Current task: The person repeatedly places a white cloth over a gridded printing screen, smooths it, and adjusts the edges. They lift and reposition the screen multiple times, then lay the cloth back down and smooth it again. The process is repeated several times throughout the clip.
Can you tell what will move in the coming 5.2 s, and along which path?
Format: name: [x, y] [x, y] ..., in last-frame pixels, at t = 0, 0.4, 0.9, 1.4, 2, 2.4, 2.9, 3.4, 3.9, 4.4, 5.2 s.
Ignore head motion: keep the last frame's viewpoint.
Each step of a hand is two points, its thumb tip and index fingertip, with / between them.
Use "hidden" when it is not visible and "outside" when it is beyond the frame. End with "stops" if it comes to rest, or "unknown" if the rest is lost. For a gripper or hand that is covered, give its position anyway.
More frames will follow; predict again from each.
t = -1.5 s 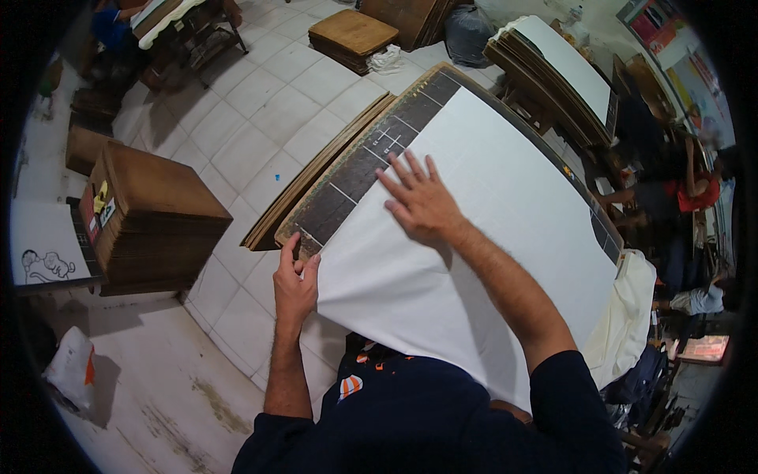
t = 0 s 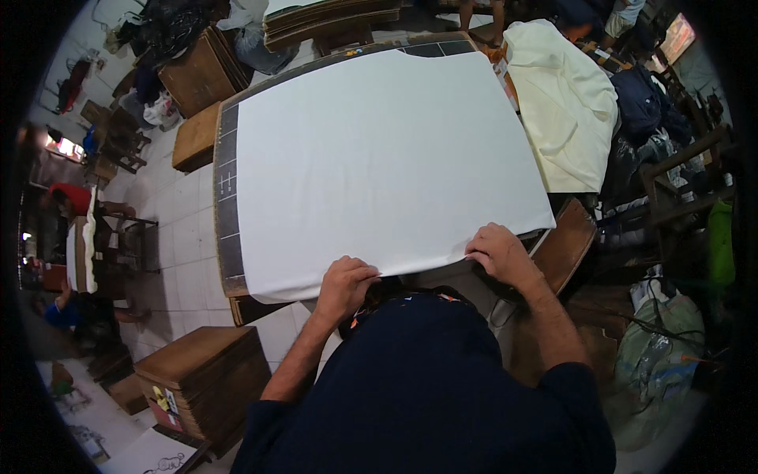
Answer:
white cloth panel: [379, 166] [385, 167] [392, 160] [392, 154] [392, 156] [382, 160] [388, 157] [389, 156] [388, 158] [377, 154] [377, 154]
left hand: [375, 279]/[376, 274] [368, 269]/[370, 265] [385, 232]/[386, 191] [487, 232]/[509, 222] [484, 237]/[505, 225] [412, 243]/[437, 220] [376, 287]/[400, 261] [449, 267]/[470, 235] [503, 215]/[508, 182] [479, 193]/[472, 165] [237, 312]/[228, 312]
right hand: [472, 257]/[473, 253] [486, 249]/[483, 248] [487, 245]/[484, 246] [478, 242]/[479, 245] [485, 247]/[480, 249] [436, 267]/[432, 266] [463, 259]/[460, 260] [541, 241]/[532, 243] [540, 222]/[539, 228] [546, 222]/[542, 224] [336, 249]/[336, 240]

